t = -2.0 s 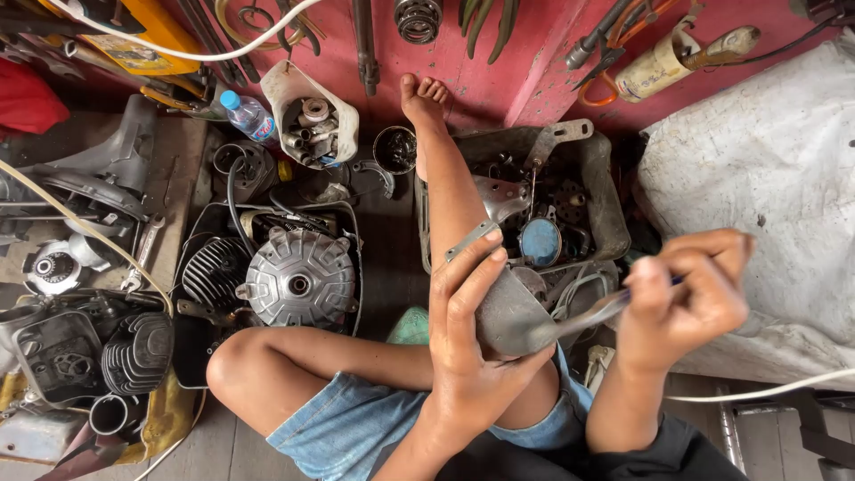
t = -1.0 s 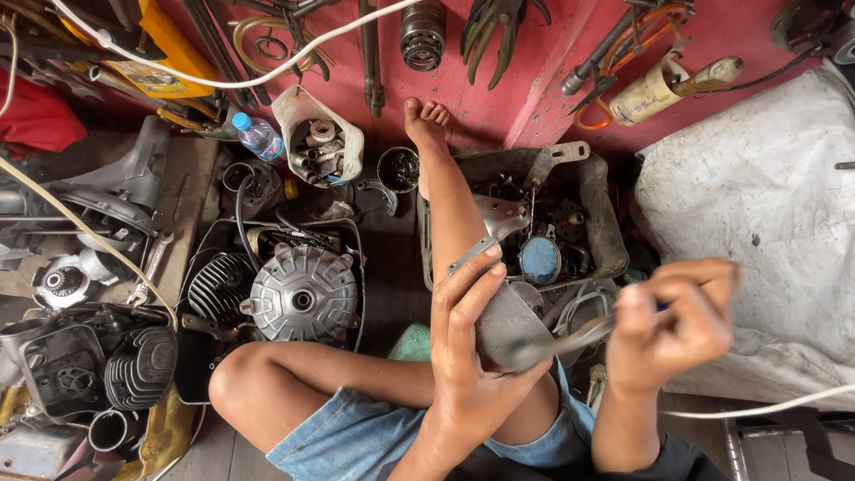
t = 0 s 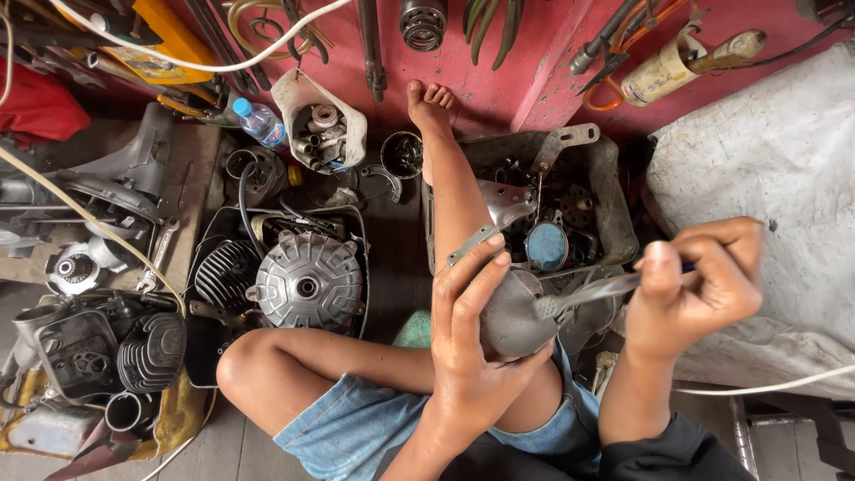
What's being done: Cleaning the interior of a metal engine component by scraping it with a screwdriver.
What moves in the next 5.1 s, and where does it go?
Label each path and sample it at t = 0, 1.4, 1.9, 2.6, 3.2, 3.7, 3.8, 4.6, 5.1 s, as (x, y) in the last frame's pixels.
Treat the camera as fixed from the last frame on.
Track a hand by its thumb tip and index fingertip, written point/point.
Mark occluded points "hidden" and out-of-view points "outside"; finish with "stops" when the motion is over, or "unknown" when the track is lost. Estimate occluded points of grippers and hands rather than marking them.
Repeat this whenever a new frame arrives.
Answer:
dirty toothbrush with blue handle: (609, 287) (597, 316) (596, 322) (579, 331) (598, 319) (576, 330) (608, 314) (584, 330) (595, 333)
right hand: (661, 237)/(659, 272) (636, 261)/(648, 283) (644, 266)/(663, 295) (609, 277)/(624, 291) (637, 263)/(637, 285) (601, 282)/(615, 298) (650, 264)/(655, 289) (620, 282)/(626, 302) (641, 286)/(642, 308)

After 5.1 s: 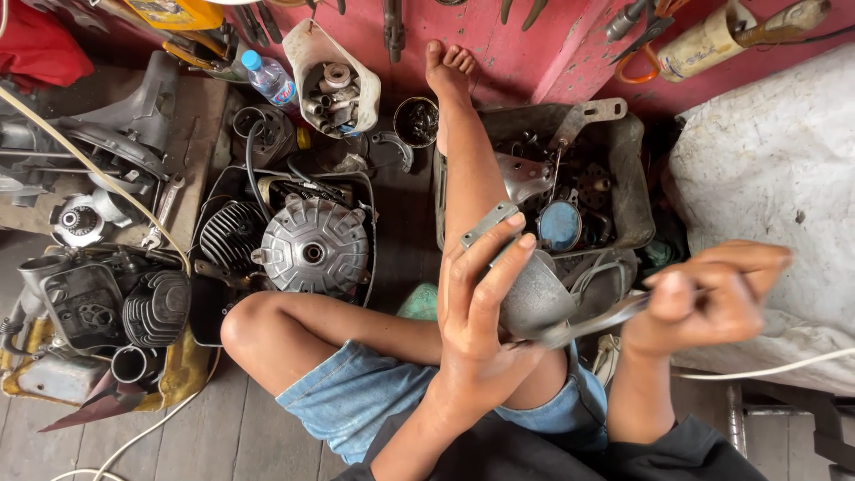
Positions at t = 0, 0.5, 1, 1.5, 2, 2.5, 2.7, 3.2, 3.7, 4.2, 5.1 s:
grey metal cup-shaped engine housing: (532, 289) (519, 288) (516, 286) (511, 284) (508, 283) (508, 285) (512, 287) (539, 294) (542, 296) (537, 291) (532, 291)
dirty toothbrush with blue handle: (616, 315) (624, 316) (633, 302) (624, 307) (610, 309) (611, 316) (632, 307) (648, 307) (627, 316) (607, 321) (627, 309)
left hand: (568, 313)/(533, 241) (573, 312)/(516, 231) (561, 316)/(509, 231) (571, 317)/(502, 228) (568, 310)/(496, 226) (569, 310)/(492, 227) (570, 316)/(501, 232) (573, 313)/(541, 247) (582, 316)/(545, 248) (572, 311)/(537, 244) (569, 308)/(532, 245)
right hand: (673, 269)/(669, 293) (677, 274)/(678, 295) (682, 249)/(695, 286) (681, 255)/(693, 287) (666, 254)/(674, 286) (668, 259)/(679, 293) (697, 257)/(703, 290) (722, 255)/(724, 298) (698, 262)/(706, 298) (670, 265)/(678, 300) (708, 257)/(708, 302)

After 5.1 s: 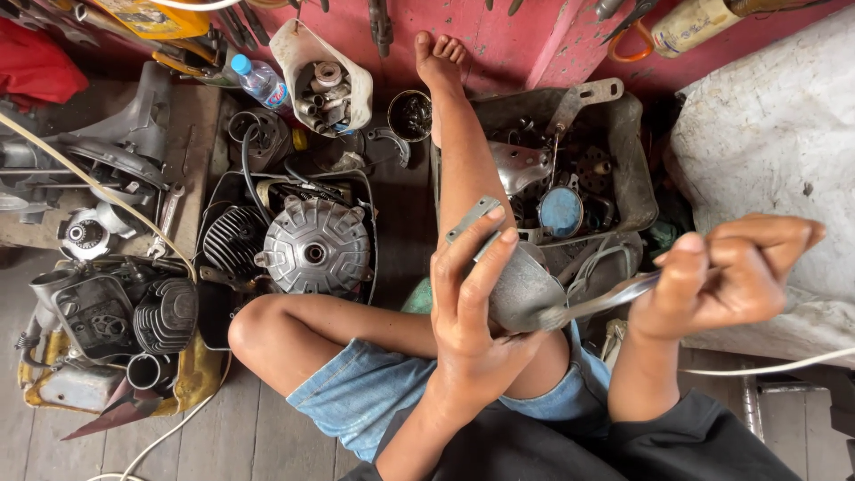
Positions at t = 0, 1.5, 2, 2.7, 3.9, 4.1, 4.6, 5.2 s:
grey metal cup-shaped engine housing: (520, 282) (548, 294) (549, 299) (533, 302) (546, 310) (548, 309) (548, 311) (531, 305)
dirty toothbrush with blue handle: (619, 295) (649, 305) (622, 326) (651, 294) (648, 295) (643, 299) (609, 326) (591, 331)
left hand: (559, 298)/(514, 235) (590, 314)/(552, 250) (580, 304)/(555, 261) (570, 294)/(509, 338) (565, 311)/(542, 376) (566, 305)/(544, 371) (587, 317)/(534, 371) (579, 309)/(496, 353)
right hand: (695, 239)/(700, 285) (714, 243)/(708, 288) (713, 271)/(716, 316) (735, 232)/(722, 281) (720, 225)/(728, 280) (719, 227)/(728, 276) (672, 255)/(693, 296) (651, 265)/(666, 300)

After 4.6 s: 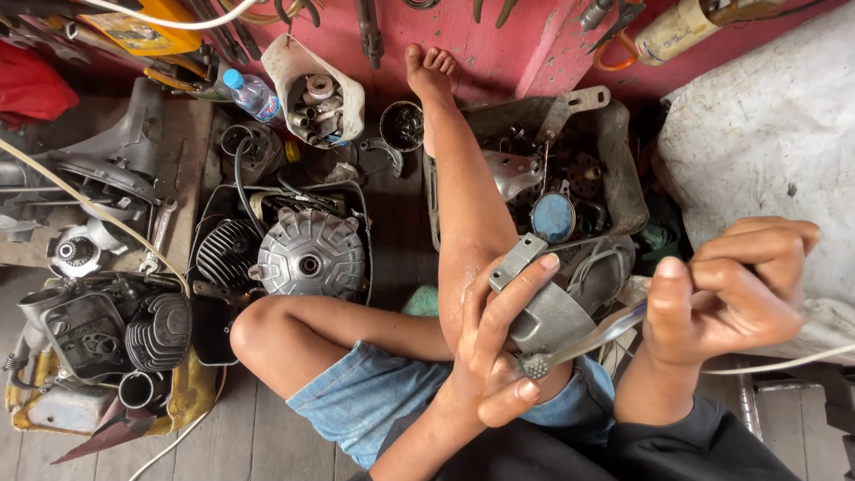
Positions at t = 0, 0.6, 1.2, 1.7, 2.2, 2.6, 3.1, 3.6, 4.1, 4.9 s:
grey metal cup-shaped engine housing: (548, 317) (531, 312) (530, 312) (530, 314) (530, 313) (525, 312) (527, 320) (534, 314) (529, 317) (528, 321)
dirty toothbrush with blue handle: (608, 330) (591, 336) (623, 325) (594, 339) (654, 329) (589, 344) (606, 333) (623, 316) (643, 322) (616, 341)
left hand: (587, 321)/(537, 378) (578, 314)/(499, 360) (576, 313)/(506, 355) (573, 315)/(507, 356) (561, 311)/(506, 355) (583, 328)/(490, 350) (576, 329)/(486, 355) (579, 331)/(526, 328) (567, 320)/(541, 294) (572, 331)/(531, 291)
right hand: (667, 258)/(689, 298) (647, 268)/(663, 303) (703, 255)/(718, 303) (663, 269)/(688, 320) (774, 269)/(724, 286) (660, 284)/(674, 321) (668, 266)/(683, 288) (690, 236)/(698, 275) (745, 251)/(737, 295) (707, 273)/(715, 313)

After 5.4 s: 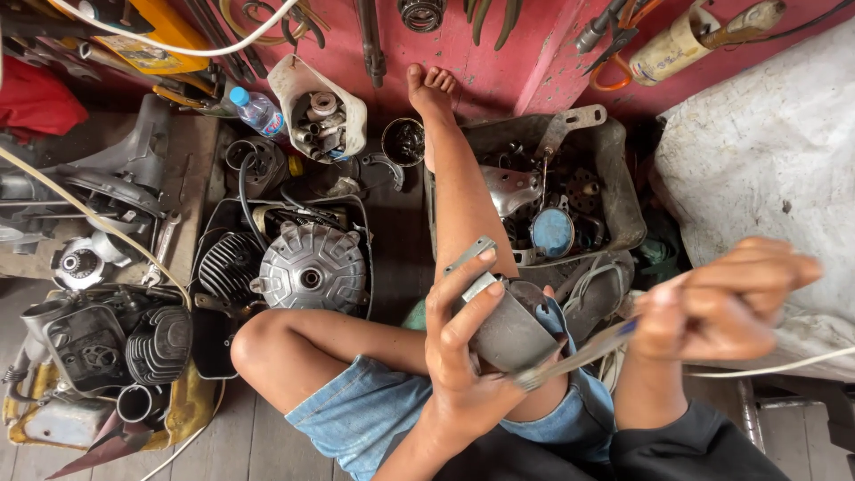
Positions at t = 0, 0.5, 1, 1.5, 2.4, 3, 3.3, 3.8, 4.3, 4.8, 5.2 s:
dirty toothbrush with blue handle: (596, 347) (608, 344) (627, 325) (579, 348) (586, 353) (608, 336) (620, 313) (604, 329) (595, 328) (614, 312) (620, 303)
left hand: (557, 320)/(500, 287) (559, 327)/(498, 286) (563, 332)/(499, 286) (563, 331)/(496, 285) (566, 335)/(492, 290) (556, 333)/(494, 288) (558, 321)/(491, 289) (564, 339)/(490, 289) (557, 321)/(491, 286) stops
right hand: (674, 287)/(689, 318) (689, 282)/(702, 318) (716, 266)/(716, 308) (649, 286)/(658, 323) (653, 285)/(665, 329) (687, 275)/(695, 318) (691, 259)/(703, 310) (658, 259)/(668, 301) (657, 266)/(670, 308) (676, 251)/(674, 287) (667, 245)/(667, 275)

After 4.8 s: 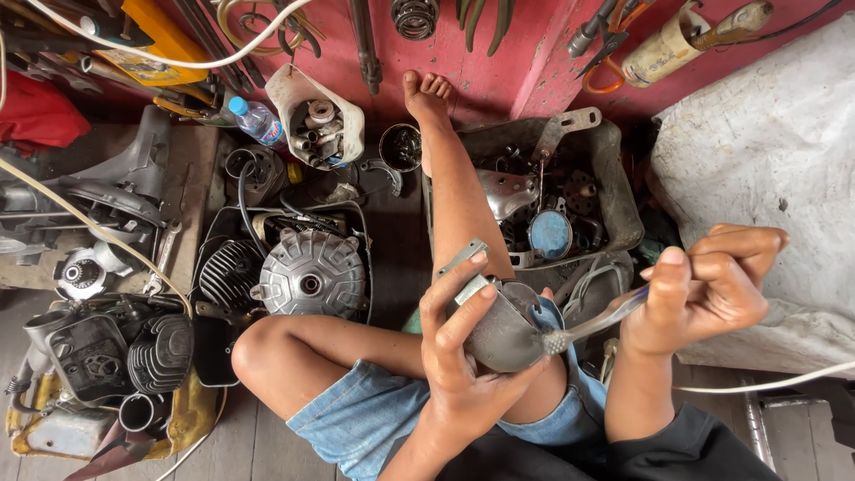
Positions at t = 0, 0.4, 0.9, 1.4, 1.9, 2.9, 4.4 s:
dirty toothbrush with blue handle: (611, 314) (616, 304) (620, 342) (601, 324) (624, 297) (601, 341) (606, 339)
left hand: (554, 324)/(491, 292) (555, 319)/(498, 293) (552, 322)/(496, 293) (558, 332)/(499, 293) (553, 320)/(496, 292) (553, 331)/(508, 301) (544, 337)/(507, 299)
right hand: (671, 251)/(671, 288) (663, 245)/(663, 275) (685, 266)/(692, 301) (661, 252)/(674, 298) (687, 235)/(701, 280) (644, 263)/(672, 299) (649, 265)/(675, 302)

